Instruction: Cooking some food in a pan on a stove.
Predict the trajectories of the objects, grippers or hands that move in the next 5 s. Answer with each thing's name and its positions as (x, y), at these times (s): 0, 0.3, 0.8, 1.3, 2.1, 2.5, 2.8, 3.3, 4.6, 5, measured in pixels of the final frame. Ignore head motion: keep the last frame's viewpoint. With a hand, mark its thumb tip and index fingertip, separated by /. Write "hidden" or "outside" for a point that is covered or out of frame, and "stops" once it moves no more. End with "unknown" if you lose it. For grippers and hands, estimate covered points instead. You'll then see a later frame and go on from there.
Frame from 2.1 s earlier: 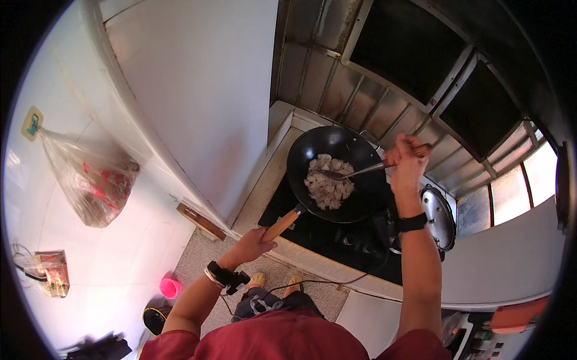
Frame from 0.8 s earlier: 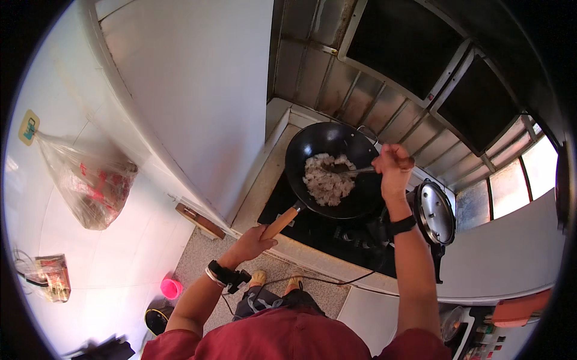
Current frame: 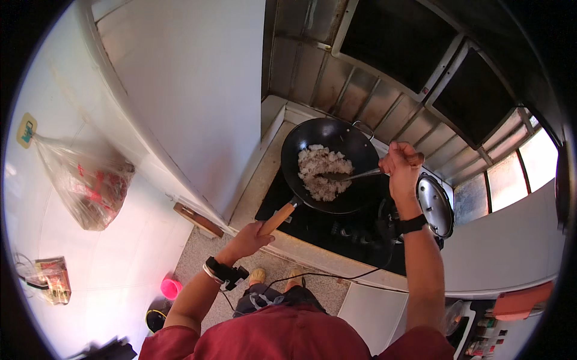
metal spatula with wooden handle: (369, 173) (376, 183) (386, 177) (370, 163) (377, 174) (375, 177) (372, 175) (374, 181) (384, 180) (364, 168)
pile of chopped meat: (324, 172) (326, 171) (322, 171) (325, 152) (323, 175) (321, 171) (322, 171) (322, 169) (323, 166) (332, 157)
right hand: (394, 143)/(393, 152) (392, 154)/(391, 164) (412, 141)/(410, 150) (410, 144)/(405, 152) (395, 144)/(394, 152) (403, 148)/(400, 156) (399, 145)/(396, 154) (397, 154)/(396, 163) (407, 146)/(406, 155) (398, 153)/(394, 160)

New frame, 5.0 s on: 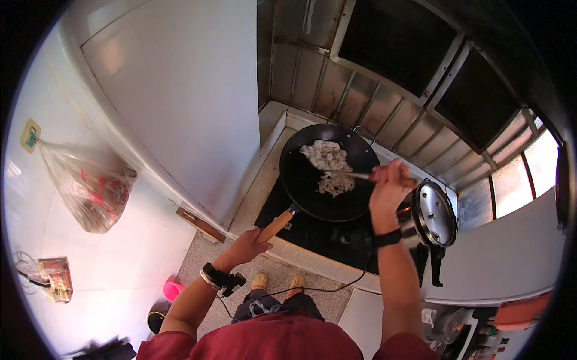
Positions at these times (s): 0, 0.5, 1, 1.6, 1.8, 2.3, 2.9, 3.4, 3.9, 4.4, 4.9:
metal spatula with wooden handle: (362, 175) (366, 178) (366, 165) (359, 168) (361, 174) (368, 178) (369, 192) (381, 188) (366, 168) (368, 162) (372, 175)
pile of chopped meat: (330, 165) (328, 179) (323, 183) (326, 185) (326, 185) (326, 182) (326, 177) (321, 175) (311, 169) (326, 159) (326, 188)
right hand: (397, 160)/(393, 168) (389, 153)/(387, 161) (391, 139)/(387, 145) (383, 142)/(382, 147) (376, 149)/(375, 154) (390, 146)/(388, 154) (384, 165)/(384, 173) (401, 151)/(399, 161) (384, 148)/(383, 156) (408, 140)/(405, 147) (392, 145)/(390, 152)

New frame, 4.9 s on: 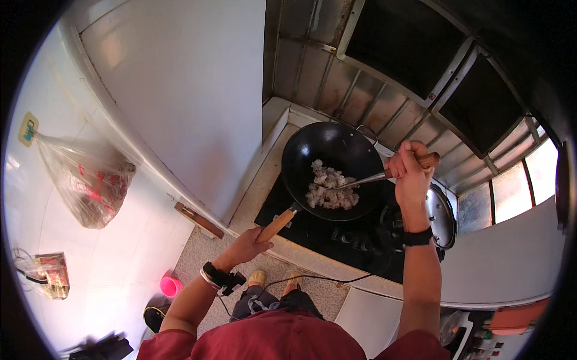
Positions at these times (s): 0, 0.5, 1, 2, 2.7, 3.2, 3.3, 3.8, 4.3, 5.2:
metal spatula with wooden handle: (378, 176) (368, 192) (371, 186) (361, 170) (361, 169) (372, 166) (370, 171) (361, 165) (372, 179) (382, 190)
pile of chopped meat: (331, 187) (329, 178) (328, 172) (332, 177) (330, 180) (326, 179) (331, 178) (329, 180) (325, 177) (318, 167)
right hand: (399, 147)/(397, 154) (397, 159)/(395, 170) (406, 154)/(401, 164) (385, 146)/(382, 152) (388, 142)/(384, 150) (398, 137)/(397, 143) (391, 143)/(390, 148) (389, 135)/(387, 141) (390, 148)/(388, 156) (400, 156)/(399, 166)

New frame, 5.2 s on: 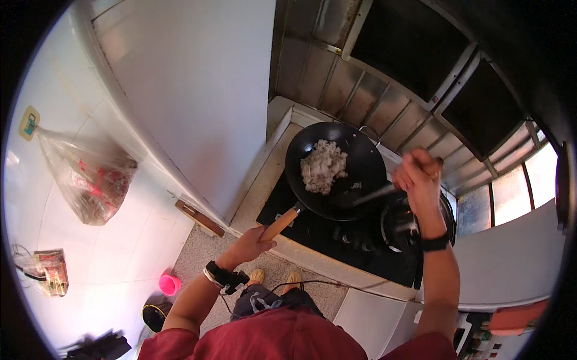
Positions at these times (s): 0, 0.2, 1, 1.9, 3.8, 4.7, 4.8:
metal spatula with wooden handle: (385, 190) (364, 189) (368, 179) (385, 194) (368, 190) (384, 181) (368, 193)
pile of chopped meat: (323, 166) (325, 163) (335, 180) (328, 176) (331, 171) stops
right hand: (403, 158)/(402, 167) (403, 165)/(401, 172) (391, 151)/(389, 158) (409, 155)/(407, 168) (393, 163)/(392, 170) (413, 152)/(411, 157) (400, 166)/(396, 172)

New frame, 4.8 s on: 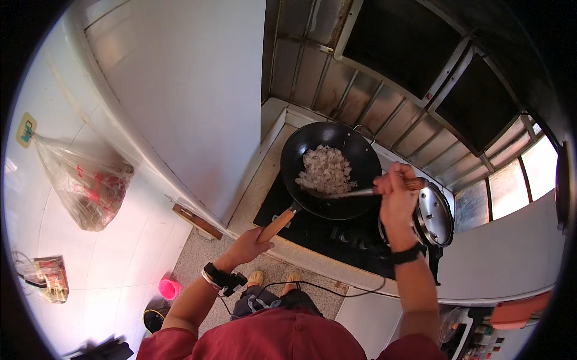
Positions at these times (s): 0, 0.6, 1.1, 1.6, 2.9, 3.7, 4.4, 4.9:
metal spatula with wooden handle: (363, 192) (369, 180) (357, 165) (373, 184) (364, 174) (371, 169) (371, 176) (372, 179)
right hand: (395, 164)/(391, 170) (375, 172)/(376, 176) (373, 141)/(371, 147) (402, 153)/(399, 161) (388, 146)/(386, 153) (389, 143)/(386, 149) (397, 148)/(393, 155) (395, 156)/(394, 161)

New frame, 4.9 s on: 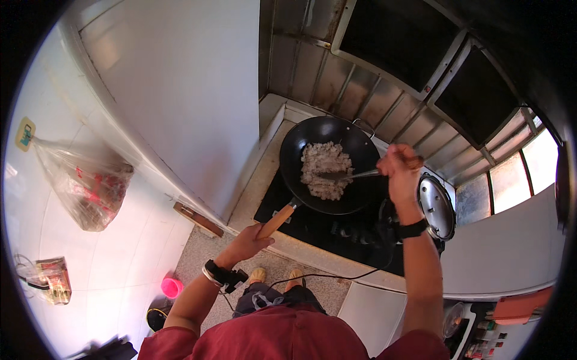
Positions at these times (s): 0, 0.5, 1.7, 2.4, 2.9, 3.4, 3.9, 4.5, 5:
metal spatula with wooden handle: (369, 173) (369, 165) (364, 171) (369, 169) (369, 172) (360, 156) (356, 161) (366, 184) (373, 183)
right hand: (392, 149)/(391, 154) (404, 141)/(400, 147) (388, 136)/(384, 145) (397, 143)/(392, 150) (386, 144)/(384, 151) (387, 127)/(383, 134) (378, 137)/(376, 142) (387, 155)/(385, 163) (396, 149)/(394, 158)

